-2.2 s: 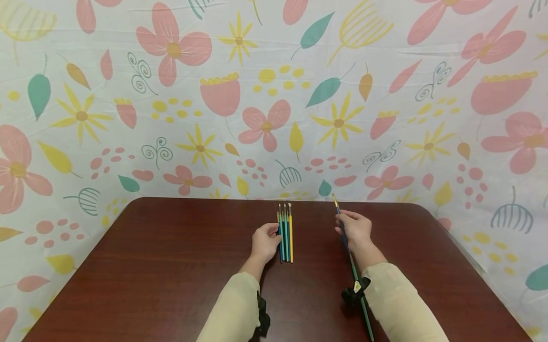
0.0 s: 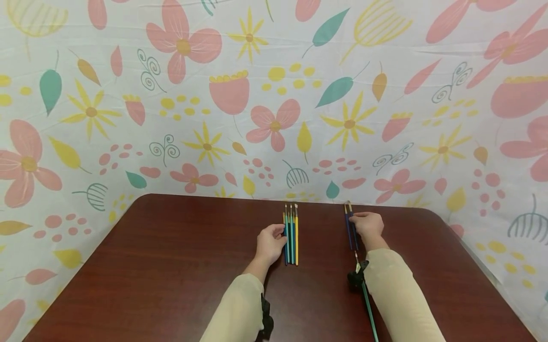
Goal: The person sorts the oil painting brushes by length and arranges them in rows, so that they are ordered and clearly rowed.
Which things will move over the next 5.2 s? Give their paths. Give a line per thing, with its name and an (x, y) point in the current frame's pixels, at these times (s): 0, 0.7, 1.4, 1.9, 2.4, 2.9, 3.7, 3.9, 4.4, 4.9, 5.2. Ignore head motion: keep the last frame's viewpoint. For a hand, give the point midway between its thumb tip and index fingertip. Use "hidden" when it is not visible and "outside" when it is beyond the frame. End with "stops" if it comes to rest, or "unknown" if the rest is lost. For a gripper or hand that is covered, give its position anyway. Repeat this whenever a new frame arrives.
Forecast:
long yellow paintbrush: (297, 235) (297, 235) (297, 235) (297, 235) (297, 235) (297, 235) (297, 234) (298, 234) (301, 234) (306, 233) (309, 233)
right hand: (361, 217) (361, 218) (357, 211) (343, 211) (330, 213) (318, 216) (307, 223) (308, 224) (309, 225) (315, 222) (318, 222)

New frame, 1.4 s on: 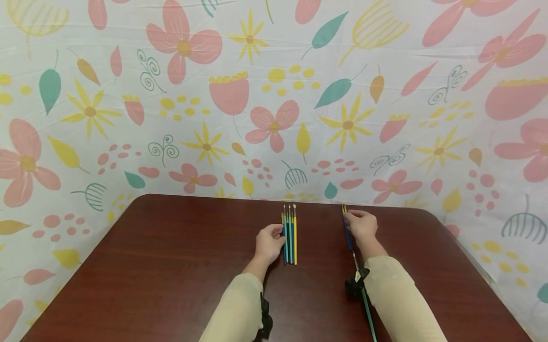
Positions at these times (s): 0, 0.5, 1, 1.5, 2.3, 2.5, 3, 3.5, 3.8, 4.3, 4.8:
long yellow paintbrush: (295, 235) (295, 235) (295, 235) (295, 235) (295, 234) (297, 234) (300, 234) (304, 233) (307, 233) (313, 234) (322, 236)
right hand: (355, 211) (341, 211) (328, 213) (316, 216) (306, 223) (306, 224) (308, 225) (313, 222) (316, 222) (320, 222) (328, 222)

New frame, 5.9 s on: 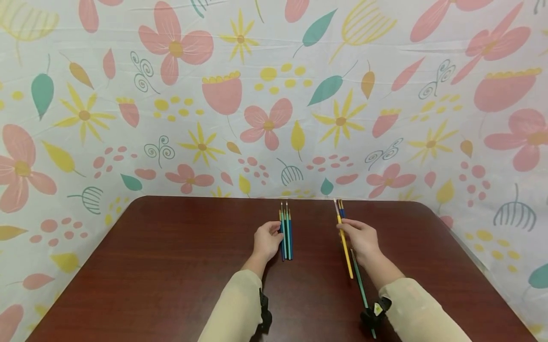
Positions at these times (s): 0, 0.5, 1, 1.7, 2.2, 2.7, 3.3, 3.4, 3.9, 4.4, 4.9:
long yellow paintbrush: (342, 238) (355, 249) (361, 263) (365, 279) (366, 286) (365, 288) (363, 281) stops
right hand: (349, 221) (361, 232) (367, 246) (370, 262) (371, 268) (370, 267) (368, 249) (366, 246) (352, 233) (338, 226) (326, 221)

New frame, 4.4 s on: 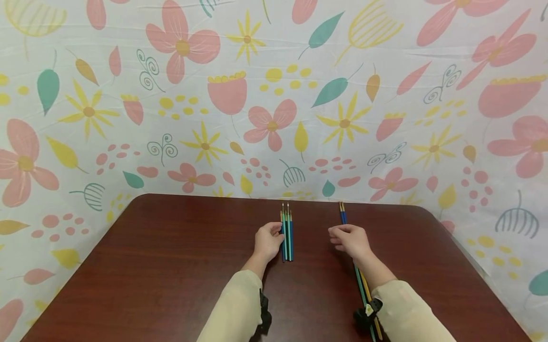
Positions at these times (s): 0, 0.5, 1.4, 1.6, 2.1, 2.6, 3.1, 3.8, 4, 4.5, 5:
short blue paintbrush: (292, 235) (292, 235) (292, 235) (292, 235) (292, 235) (292, 234) (292, 235) (293, 234) (297, 233) (305, 233) (322, 231)
right hand: (340, 229) (327, 223) (312, 221) (308, 221) (303, 222) (301, 222) (300, 222) (302, 221) (305, 220) (313, 220) (329, 217)

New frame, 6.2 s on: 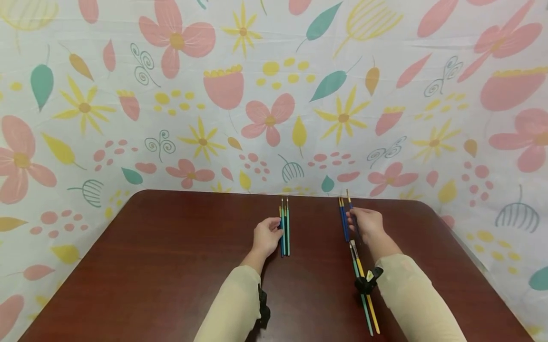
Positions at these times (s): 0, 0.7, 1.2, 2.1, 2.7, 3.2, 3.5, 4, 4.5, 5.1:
right hand: (360, 209) (360, 206) (359, 209) (358, 208) (360, 207) (351, 206) (341, 206) (327, 210) (313, 213) (302, 216)

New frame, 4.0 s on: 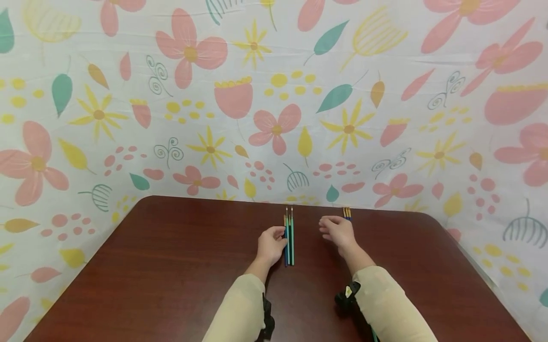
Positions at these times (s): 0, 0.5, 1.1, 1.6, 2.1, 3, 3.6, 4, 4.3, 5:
long mint-green paintbrush: (293, 237) (293, 237) (293, 237) (293, 237) (291, 236) (302, 236) (313, 235) (325, 237) (335, 239) (358, 249)
right hand: (332, 218) (317, 222) (306, 224) (304, 225) (302, 226) (311, 223) (322, 222) (334, 224) (344, 225) (366, 232)

